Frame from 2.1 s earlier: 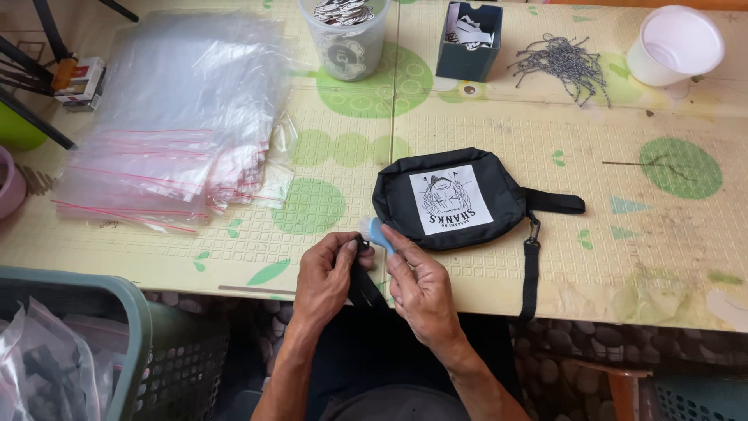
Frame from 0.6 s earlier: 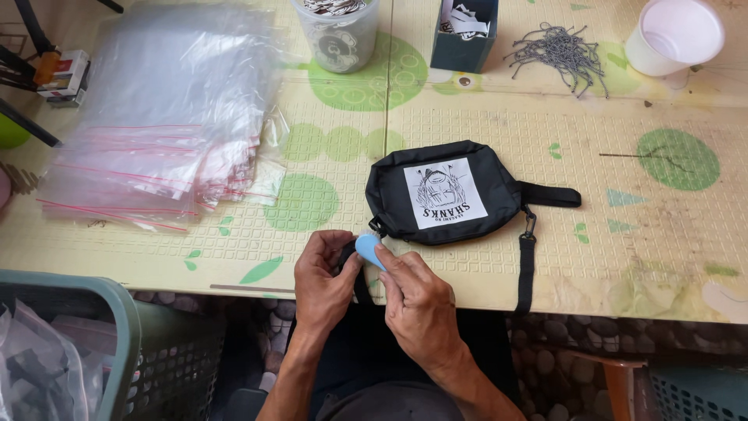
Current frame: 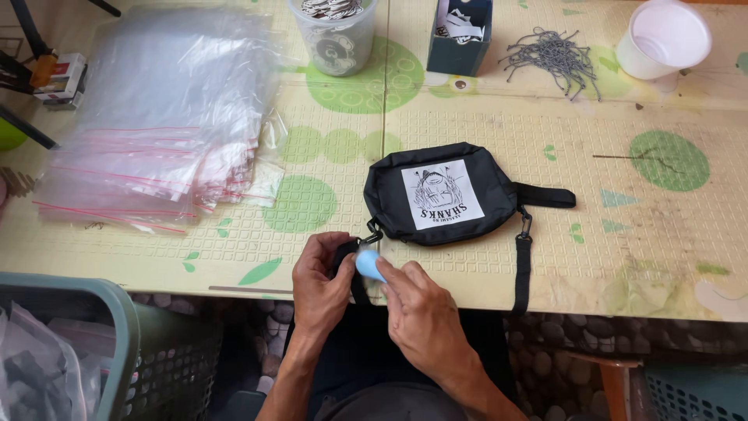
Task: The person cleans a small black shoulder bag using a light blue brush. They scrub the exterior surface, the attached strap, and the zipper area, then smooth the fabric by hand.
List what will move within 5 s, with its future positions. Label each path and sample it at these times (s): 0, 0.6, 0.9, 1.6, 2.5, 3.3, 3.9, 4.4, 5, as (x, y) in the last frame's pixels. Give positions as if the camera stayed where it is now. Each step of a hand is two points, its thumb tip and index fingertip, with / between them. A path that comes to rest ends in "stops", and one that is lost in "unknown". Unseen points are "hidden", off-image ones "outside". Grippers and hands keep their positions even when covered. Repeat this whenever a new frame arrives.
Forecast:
small black shoulder bag with white print: (441, 194) (444, 192) (445, 190) (447, 188) (452, 184) (451, 177) (456, 162) stops
light blue brush: (373, 268) (429, 245) (413, 238) (531, 239) (441, 232) (536, 224) (610, 216) stops
left hand: (355, 253)/(347, 239) (387, 231)/(396, 228) (392, 208)/(394, 211) (393, 210)/(394, 214) (430, 206)/(424, 221) (434, 203)/(428, 208) (441, 189)/(435, 189) (440, 192)/(435, 188) (440, 195)/(436, 194)
right hand: (383, 288)/(378, 258) (436, 265)/(440, 238) (422, 261)/(422, 248) (534, 254)/(535, 244) (454, 252)/(444, 238) (549, 252)/(550, 232) (535, 240)/(549, 240) (519, 215)/(525, 212) (503, 185)/(528, 162)

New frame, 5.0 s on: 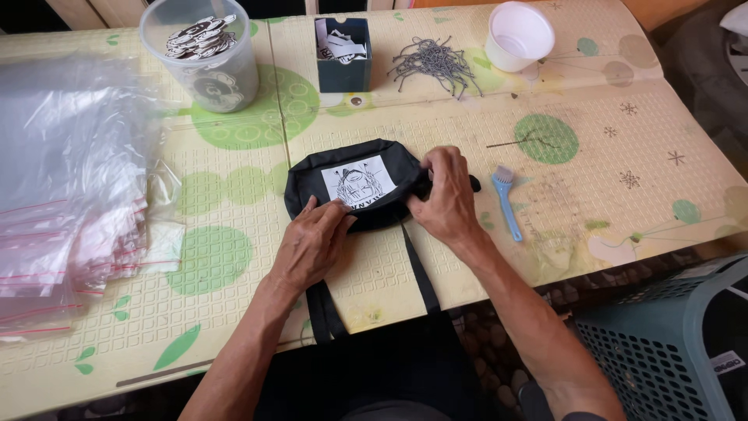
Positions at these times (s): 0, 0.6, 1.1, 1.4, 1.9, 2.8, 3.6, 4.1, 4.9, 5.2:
left hand: (352, 220)/(348, 219) (404, 215)/(374, 193) (370, 205)/(365, 191) (383, 204)/(381, 199) (381, 207)/(366, 190) (372, 202)/(369, 188) (373, 198)/(369, 187) (372, 196)/(366, 185) (375, 193)/(366, 185) (394, 200)/(372, 189)
right hand: (411, 194)/(426, 170) (404, 193)/(410, 177) (405, 206)/(405, 173) (408, 186)/(418, 171) (416, 199)/(410, 174) (418, 196)/(421, 172) (404, 199)/(413, 163) (410, 190)/(418, 163) (407, 199)/(420, 163) (419, 188)/(426, 160)

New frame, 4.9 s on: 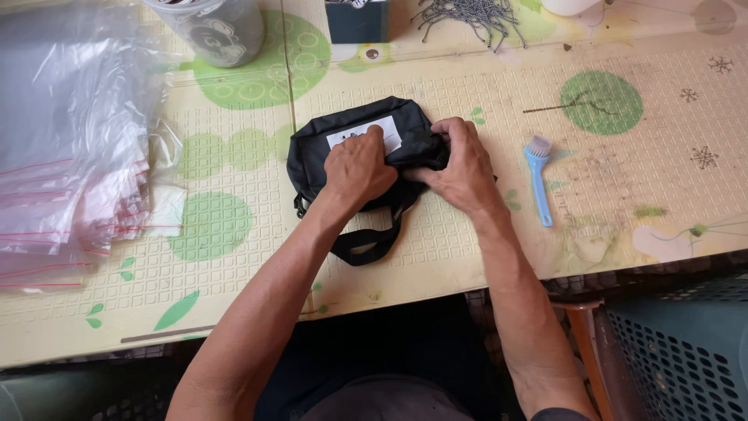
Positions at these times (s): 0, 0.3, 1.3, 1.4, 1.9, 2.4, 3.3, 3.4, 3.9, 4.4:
left hand: (384, 164)/(375, 154) (402, 173)/(379, 159) (398, 169)/(382, 158) (402, 176)/(382, 159) (415, 182)/(374, 159) (421, 190)/(378, 160) (406, 191)/(377, 165) (403, 190)/(377, 163) (405, 191)/(376, 162) (391, 186)/(374, 173)
right hand: (418, 173)/(435, 131) (433, 160)/(444, 128) (438, 161)/(447, 131) (440, 161)/(448, 132) (424, 168)/(438, 133) stops

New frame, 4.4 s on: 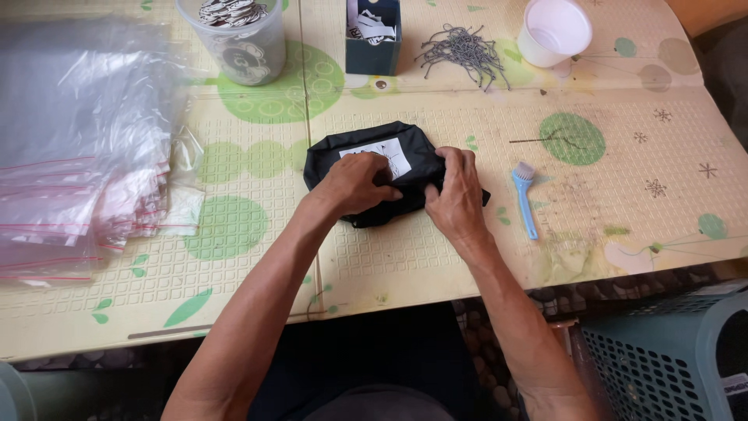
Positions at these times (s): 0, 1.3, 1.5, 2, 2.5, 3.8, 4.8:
small black shoulder bag with white print: (375, 173) (371, 169) (370, 166) (371, 168) (367, 165) (358, 172) (356, 176)
left hand: (402, 196)/(386, 185) (332, 181)/(328, 200) (330, 180)/(328, 201) (335, 189)/(333, 196) (337, 197)/(332, 202) (393, 186)/(387, 182) (401, 207)/(400, 206)
right hand: (431, 186)/(438, 151) (333, 216)/(347, 212) (328, 207)/(346, 207) (354, 211)/(362, 214) (430, 196)/(439, 203) (400, 198)/(421, 193) (424, 198)/(430, 193)

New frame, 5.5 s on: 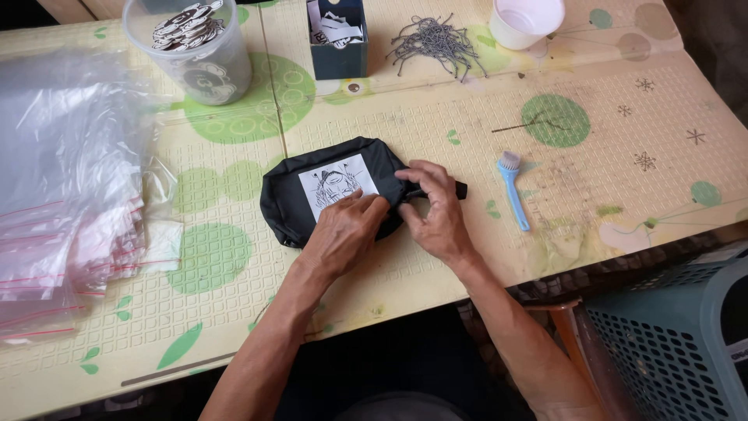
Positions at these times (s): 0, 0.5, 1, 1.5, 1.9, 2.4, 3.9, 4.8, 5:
left hand: (378, 212)/(382, 220) (383, 210)/(378, 215) (382, 206)/(376, 209) (383, 206)/(378, 206) (383, 208)/(379, 210) (383, 216)/(381, 213) (383, 216)/(386, 218) (330, 211)/(306, 175) (340, 203)/(309, 169)
right hand: (403, 205)/(397, 174) (408, 205)/(409, 179) (395, 212)/(402, 207) (401, 208)/(400, 209) (392, 213)/(396, 215) (395, 212)/(402, 219) (412, 209)/(416, 218) (376, 189)/(363, 172) (380, 182)/(367, 162)

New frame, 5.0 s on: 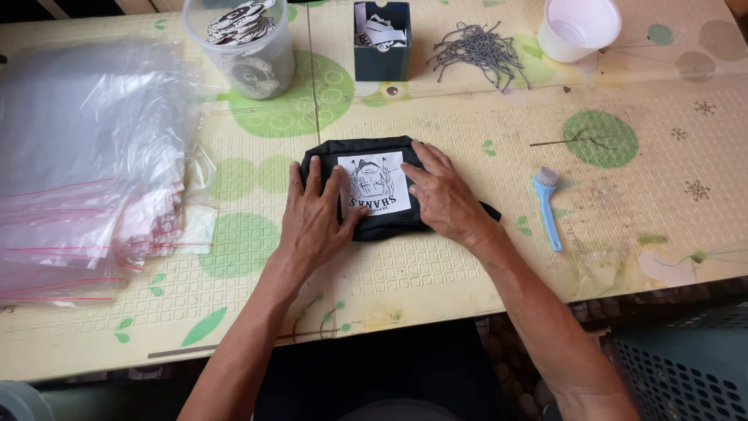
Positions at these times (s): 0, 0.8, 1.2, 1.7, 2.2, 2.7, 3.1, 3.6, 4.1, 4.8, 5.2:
short metal ball chain: hidden hidden hidden hidden outside (434, 82) (385, 118) (375, 134) (352, 152) hidden hidden
left hand: (371, 207)/(343, 170) (374, 207)/(357, 156) (374, 208)/(357, 155) (374, 209)/(357, 154) (373, 209)/(358, 154) (371, 167)/(360, 143) (386, 139)/(384, 133) (349, 112)/(353, 127) (332, 107)/(340, 127) (363, 114)/(361, 140) (358, 118)/(357, 142)
right hand: (411, 188)/(401, 168) (410, 188)/(407, 169) (487, 93)/(488, 91) (491, 81)/(495, 81) outside (452, 56)/(455, 60) (403, 106)/(407, 108) (389, 136)/(394, 144) (372, 168)/(372, 171) (359, 153)/(363, 150) (357, 158)/(354, 155)

